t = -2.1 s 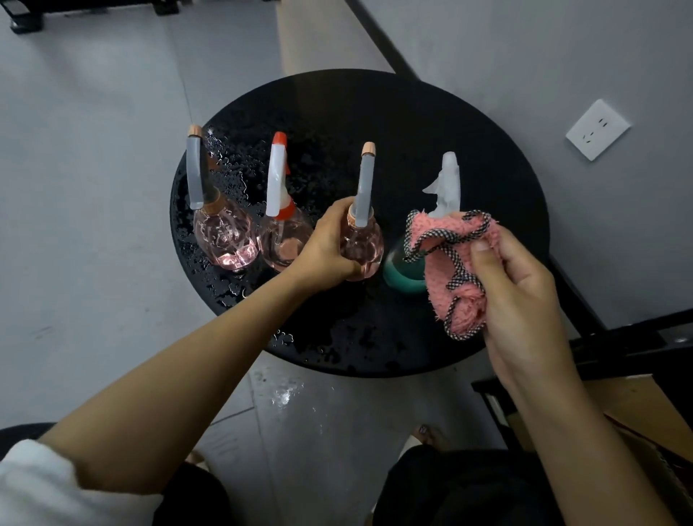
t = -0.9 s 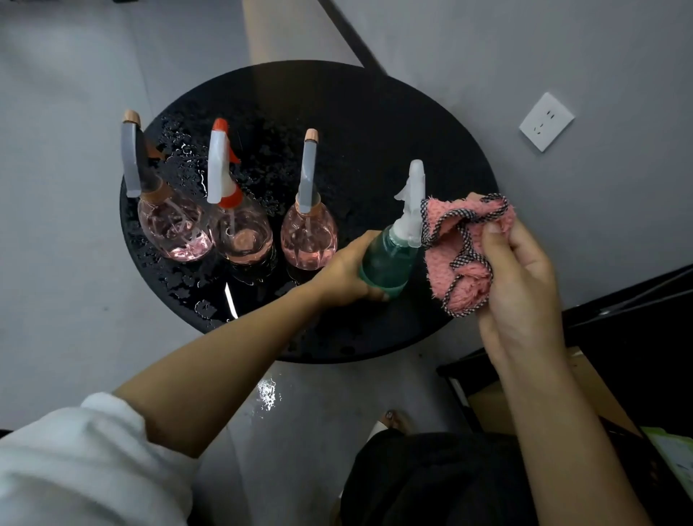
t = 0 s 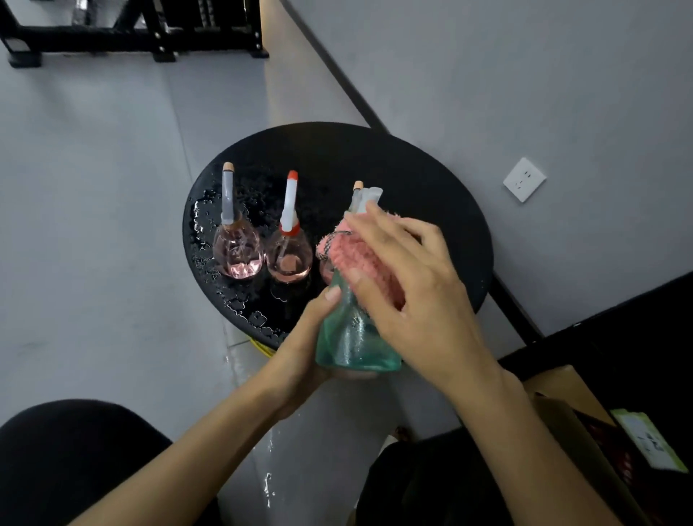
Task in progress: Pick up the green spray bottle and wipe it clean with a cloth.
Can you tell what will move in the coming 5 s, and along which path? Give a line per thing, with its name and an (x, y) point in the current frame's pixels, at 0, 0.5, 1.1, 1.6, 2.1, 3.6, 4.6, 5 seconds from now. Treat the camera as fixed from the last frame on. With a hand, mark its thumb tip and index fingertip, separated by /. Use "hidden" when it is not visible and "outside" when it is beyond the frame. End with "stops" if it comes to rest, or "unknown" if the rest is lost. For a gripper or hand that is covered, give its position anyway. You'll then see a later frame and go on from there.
green spray bottle: (357, 309) (316, 233) (280, 317) (301, 315) (288, 332) (274, 323) (285, 313) (322, 304)
pink cloth with checkered trim: (357, 255) (310, 271) (308, 253) (322, 261) (310, 263) (297, 270) (308, 248) (336, 229)
left hand: (350, 284)/(387, 282) (279, 255)/(347, 258) (294, 259)/(354, 264) (324, 306)/(347, 287) (320, 295)/(344, 271) (307, 292)/(331, 279) (315, 287)/(341, 304) (326, 303)/(359, 293)
right hand: (357, 262)/(354, 209) (282, 307)/(314, 249) (311, 267)/(316, 221) (328, 274)/(332, 215) (307, 286)/(313, 233) (302, 302)/(304, 241) (320, 266)/(323, 212) (349, 230)/(353, 186)

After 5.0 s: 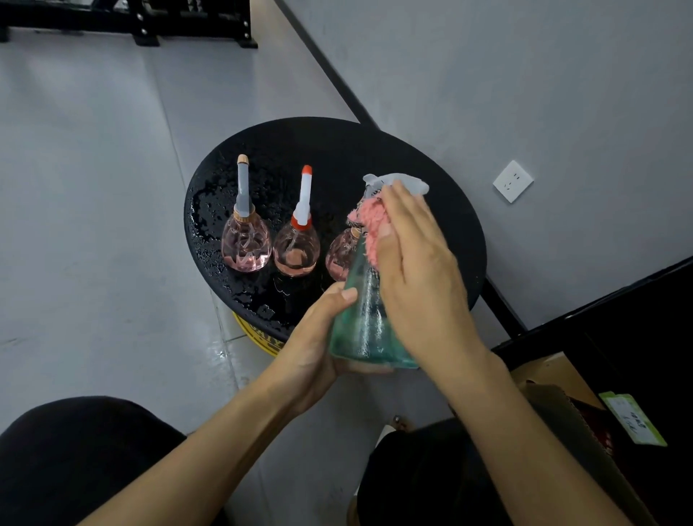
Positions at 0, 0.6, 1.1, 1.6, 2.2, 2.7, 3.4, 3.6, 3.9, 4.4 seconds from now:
green spray bottle: (368, 293) (356, 298) (355, 296) (352, 306) (347, 299) (354, 292) (343, 300) (329, 316) (367, 286) (368, 288)
pink cloth with checkered trim: (370, 222) (363, 226) (359, 219) (365, 222) (357, 220) (360, 215) (351, 234) (347, 267) (365, 191) (354, 197)
left hand: (364, 293)/(385, 285) (359, 283)/(384, 292) (343, 277)/(381, 286) (351, 283)/(388, 292) (342, 276)/(385, 286) (339, 279)/(382, 290) (342, 274)/(383, 283) (342, 271)/(375, 276) (349, 275)/(386, 281) (375, 326)/(389, 296)
right hand: (387, 223)/(386, 182) (375, 237)/(380, 188) (372, 221)/(378, 171) (367, 232)/(389, 180) (365, 232)/(380, 182) (368, 224)/(381, 175) (350, 254)/(364, 199) (347, 298)/(340, 245) (386, 190)/(376, 163) (366, 204)/(360, 168)

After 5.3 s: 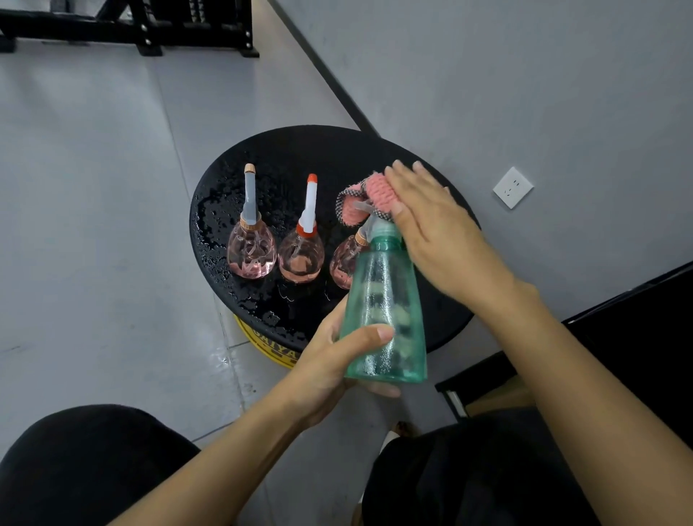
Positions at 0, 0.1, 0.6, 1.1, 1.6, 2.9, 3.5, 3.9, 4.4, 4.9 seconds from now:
green spray bottle: (384, 293) (379, 294) (381, 293) (379, 293) (377, 296) (381, 295) (374, 291) (384, 296) (378, 295) (373, 301)
pink cloth with checkered trim: (372, 196) (362, 199) (372, 202) (370, 204) (364, 204) (374, 199) (371, 206) (388, 194) (339, 212) (336, 218)
right hand: (394, 201)/(389, 163) (380, 207)/(372, 169) (394, 218)/(380, 179) (387, 227)/(373, 191) (380, 225)/(363, 189) (400, 210)/(391, 171) (392, 212)/(393, 162) (418, 147)/(406, 138) (359, 220)/(347, 181) (349, 231)/(331, 200)

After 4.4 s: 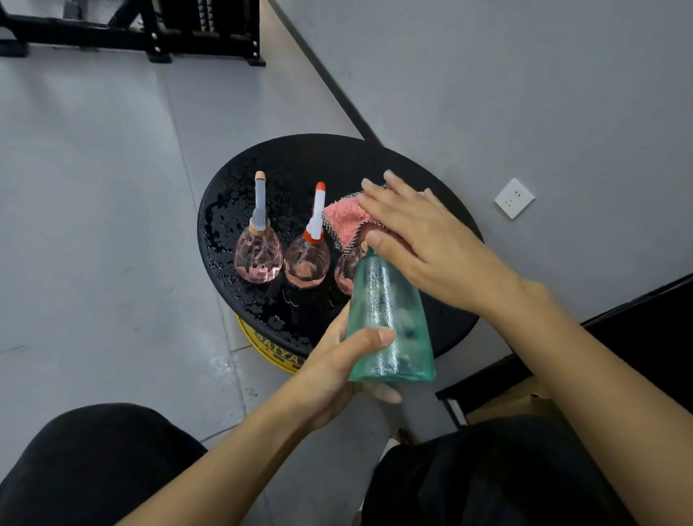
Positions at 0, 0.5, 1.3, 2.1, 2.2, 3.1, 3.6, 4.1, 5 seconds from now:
green spray bottle: (388, 302) (383, 307) (391, 299) (380, 305) (380, 306) (367, 310) (349, 315) (360, 318) (366, 306)
pink cloth with checkered trim: (351, 220) (348, 226) (390, 201) (350, 234) (353, 235) (350, 251) (348, 269) (362, 262) (374, 258)
left hand: (396, 343)/(404, 300) (395, 342)/(402, 303) (397, 348)/(404, 306) (392, 344)/(395, 302) (390, 345)/(395, 299) (387, 341)/(388, 294) (381, 324)/(382, 296) (384, 314)/(385, 294) (384, 316)/(381, 282)
right hand: (370, 229)/(358, 191) (361, 239)/(342, 209) (409, 208)/(407, 171) (375, 243)/(354, 214) (382, 246)/(358, 219) (375, 266)/(356, 227) (369, 297)/(349, 265) (376, 292)/(369, 243) (385, 282)/(388, 228)

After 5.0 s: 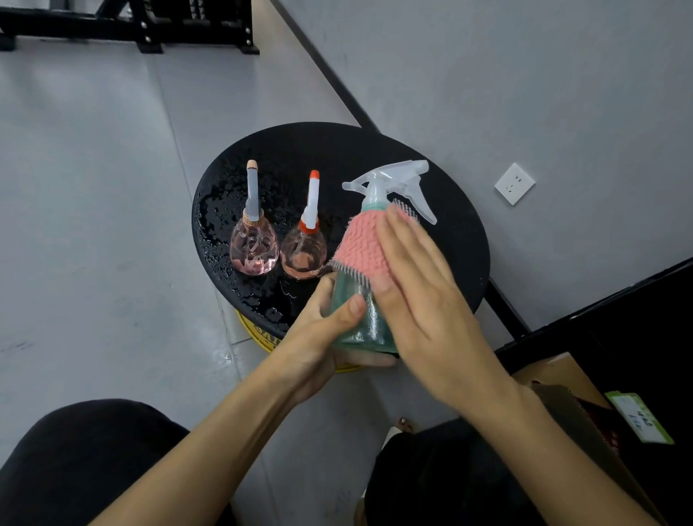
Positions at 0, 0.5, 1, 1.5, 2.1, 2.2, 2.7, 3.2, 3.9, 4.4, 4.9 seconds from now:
green spray bottle: (360, 295) (361, 309) (354, 302) (360, 294) (345, 289) (345, 291) (344, 284) (360, 287) (345, 288) (353, 296) (347, 291)
pink cloth with checkered trim: (366, 245) (361, 271) (361, 261) (368, 251) (352, 252) (352, 256) (359, 256) (369, 241) (359, 261) (355, 252) (357, 247)
left hand: (375, 304)/(375, 271) (384, 311)/(387, 290) (376, 319)/(368, 277) (377, 307)/(391, 284) (360, 300)/(379, 290) (364, 299)/(377, 295) (369, 301)/(368, 280) (374, 303)/(395, 293) (376, 305)/(376, 283) (366, 283)/(391, 281) (363, 302)/(393, 296)
right hand: (377, 270)/(381, 214) (374, 302)/(373, 242) (384, 290)/(378, 235) (380, 281)/(385, 224) (366, 284)/(369, 225) (367, 290)/(367, 230) (375, 291)/(380, 230) (371, 263)/(385, 210) (358, 311)/(376, 235) (342, 303)/(365, 228) (347, 275)/(371, 204)

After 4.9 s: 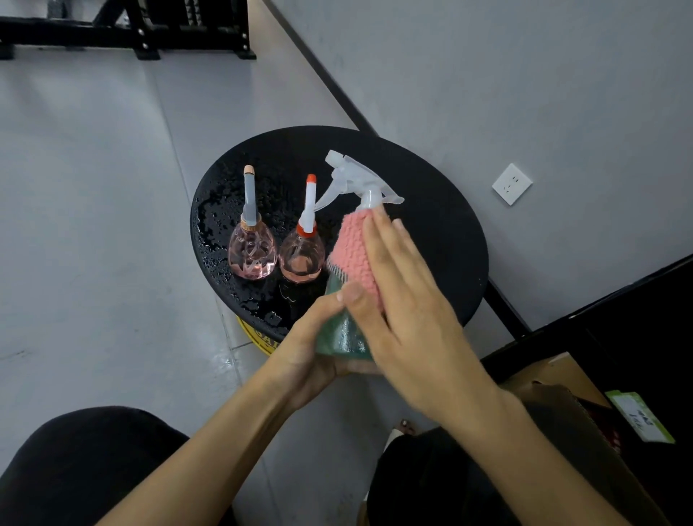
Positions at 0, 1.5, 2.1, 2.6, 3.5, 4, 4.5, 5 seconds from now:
green spray bottle: (344, 295) (382, 295) (380, 294) (377, 293) (376, 283) (382, 288) (378, 288) (368, 289)
pink cloth with checkered trim: (354, 252) (356, 177) (345, 184) (337, 178) (336, 161) (360, 176) (346, 181) (319, 171)
left hand: (360, 307)/(390, 300) (386, 319)/(410, 303) (388, 343)/(403, 307) (387, 342)/(398, 299) (379, 336)/(395, 288) (385, 341)/(399, 298) (384, 346)/(398, 298) (378, 345)/(388, 293)
right hand: (344, 279)/(367, 209) (347, 187)/(344, 160) (361, 204)/(355, 156) (347, 198)/(343, 153) (341, 176)/(352, 132) (373, 184)/(384, 146) (368, 189)/(372, 150) (337, 179)/(338, 134)

